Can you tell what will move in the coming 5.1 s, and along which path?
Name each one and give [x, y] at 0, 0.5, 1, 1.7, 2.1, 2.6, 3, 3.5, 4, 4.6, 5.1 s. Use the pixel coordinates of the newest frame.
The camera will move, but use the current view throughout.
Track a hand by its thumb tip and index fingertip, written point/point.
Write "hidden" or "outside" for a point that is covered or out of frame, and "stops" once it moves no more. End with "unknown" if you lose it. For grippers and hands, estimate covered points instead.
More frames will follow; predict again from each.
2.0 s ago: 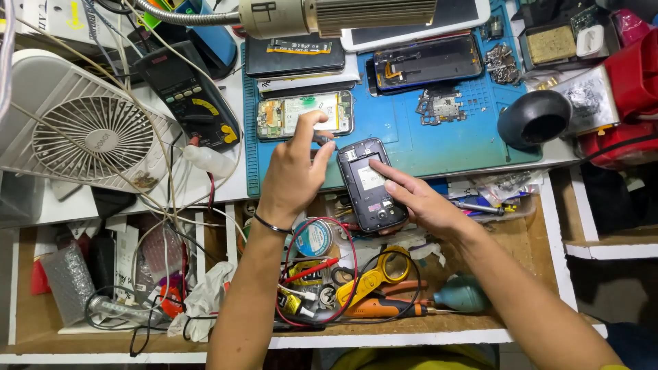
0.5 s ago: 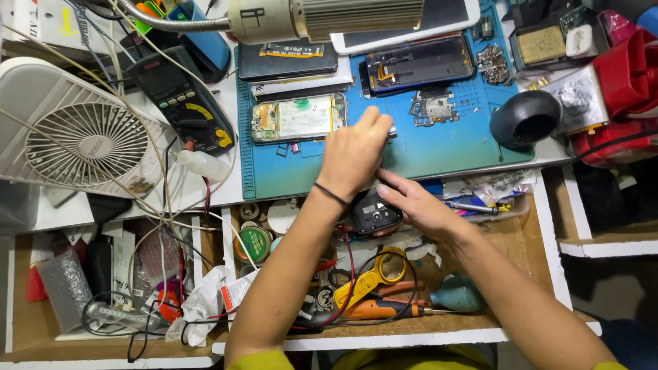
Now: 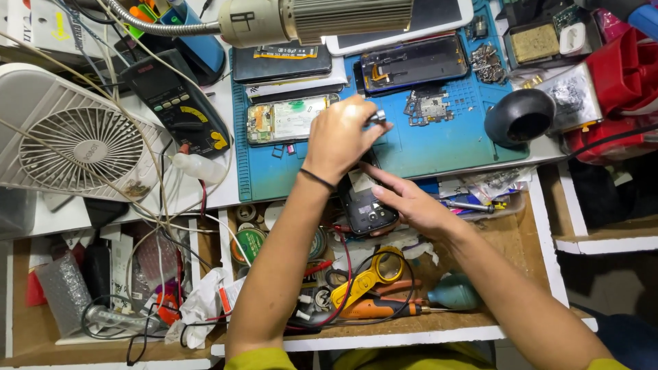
small black precision screwdriver: [374, 121] [305, 141] [309, 139] [314, 138] [309, 140] [311, 143] [310, 145] [321, 149] [335, 148] [335, 140] [335, 132]
left hand: [383, 127]/[373, 121] [313, 133]/[312, 135] [318, 131]/[318, 134] [322, 132]/[323, 127] [317, 133]/[318, 129] [318, 134]/[320, 133] [318, 135]/[320, 136] [329, 137]/[330, 139] [338, 153]/[339, 148] [342, 146]/[350, 132] [340, 136]/[339, 130]

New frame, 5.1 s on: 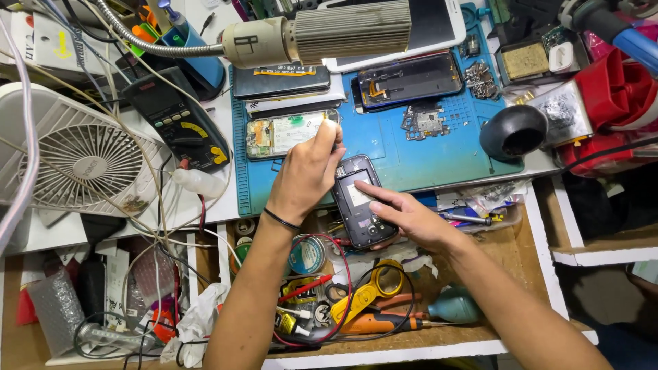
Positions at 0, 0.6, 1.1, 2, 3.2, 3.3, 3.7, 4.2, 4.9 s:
left hand: [340, 151]/[339, 146] [349, 135]/[329, 134] [358, 152]/[336, 137] [351, 155]/[328, 133] [332, 151]/[330, 137] [337, 150]/[337, 136] [342, 154]/[347, 136] [341, 157]/[349, 136] [351, 159]/[362, 146]
right hand: [371, 204]/[357, 181] [374, 203]/[362, 178] [373, 201]/[364, 169] stops

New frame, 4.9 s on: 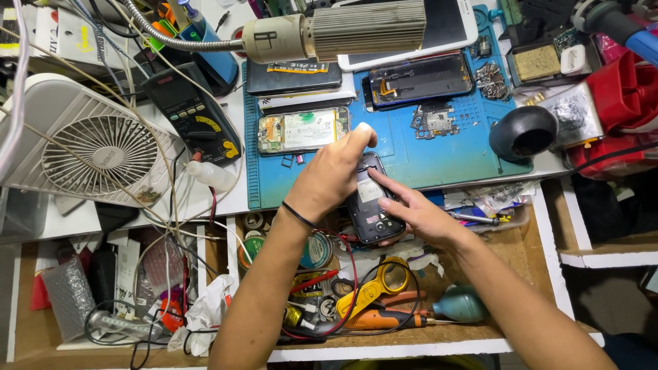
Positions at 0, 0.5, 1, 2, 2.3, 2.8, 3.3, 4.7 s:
small black precision screwdriver: hidden hidden hidden [357, 142] [357, 141] [352, 140] [355, 139] [375, 142]
left hand: [360, 155]/[372, 142] [362, 153]/[363, 139] [373, 145]/[370, 122] [367, 144]/[362, 111] [368, 142]/[366, 105] [362, 143]/[362, 105] [358, 145]/[368, 116] [377, 149]/[386, 134]

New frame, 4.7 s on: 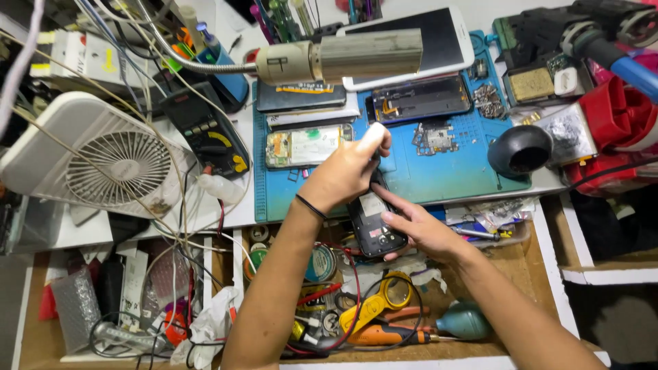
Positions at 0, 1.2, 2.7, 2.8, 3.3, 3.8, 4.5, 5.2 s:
black smartphone with back cover removed: [375, 213] [376, 212] [377, 212] [378, 216] [377, 212] [385, 209] [388, 199] [381, 208]
small black precision screwdriver: [377, 156] hidden hidden hidden hidden [384, 153] [387, 165] [389, 176]
left hand: [380, 163]/[388, 148] [383, 150]/[366, 142] [377, 155]/[379, 131] [381, 169]/[400, 139] [380, 166]/[386, 142] [383, 155]/[391, 141] [378, 150]/[401, 132] [375, 160]/[400, 136]
right hand: [380, 215]/[374, 186] [379, 217]/[378, 182] [381, 216]/[384, 177] [380, 215]/[387, 180] [383, 220]/[383, 178] [401, 204]/[392, 170] [402, 189]/[394, 163] [393, 198]/[389, 173]

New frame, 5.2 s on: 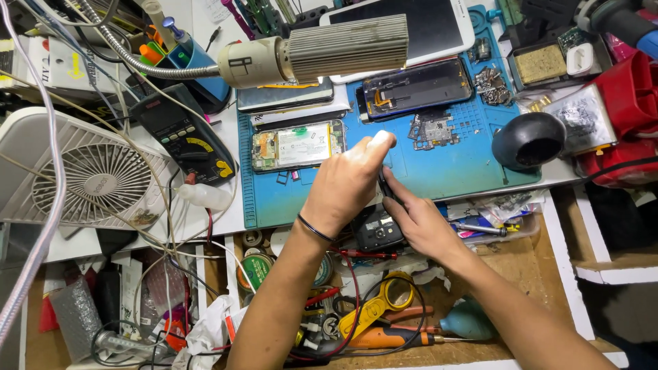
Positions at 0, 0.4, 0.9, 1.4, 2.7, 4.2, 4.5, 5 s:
black smartphone with back cover removed: [376, 211] [370, 205] [370, 206] [369, 205] stops
small black precision screwdriver: [382, 179] [379, 175] [375, 171] [339, 153] [282, 198] [298, 191] stops
left hand: [366, 161]/[392, 135] [373, 152]/[370, 141] [375, 153]/[384, 133] [356, 151]/[349, 136] [288, 196]/[263, 170] [299, 195]/[305, 184] [302, 192]/[304, 183] [295, 189]/[302, 177]
right hand: [388, 200]/[383, 173] [387, 201]/[380, 171] [388, 204]/[382, 174] [387, 206]/[380, 175] [404, 190]/[397, 198] stops

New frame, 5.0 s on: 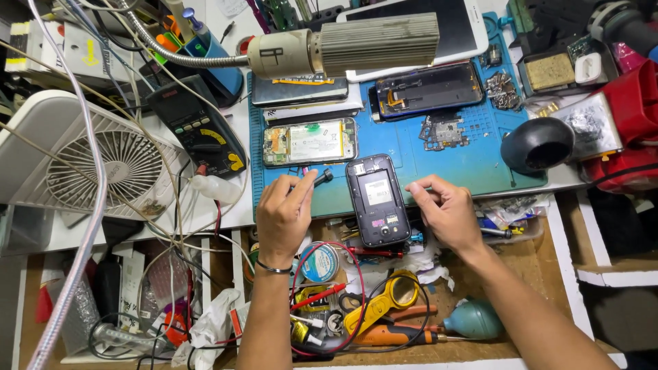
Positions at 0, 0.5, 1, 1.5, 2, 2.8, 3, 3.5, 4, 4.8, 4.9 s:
left hand: [307, 184]/[316, 172] [325, 187]/[299, 180] [318, 51]/[160, 87] [255, 57]/[252, 40] [257, 50]/[259, 36] [251, 64]/[203, 31] [250, 72]/[225, 31] [246, 64]/[231, 24] [243, 73]/[235, 34] [233, 76]/[224, 36] [235, 78]/[223, 36]

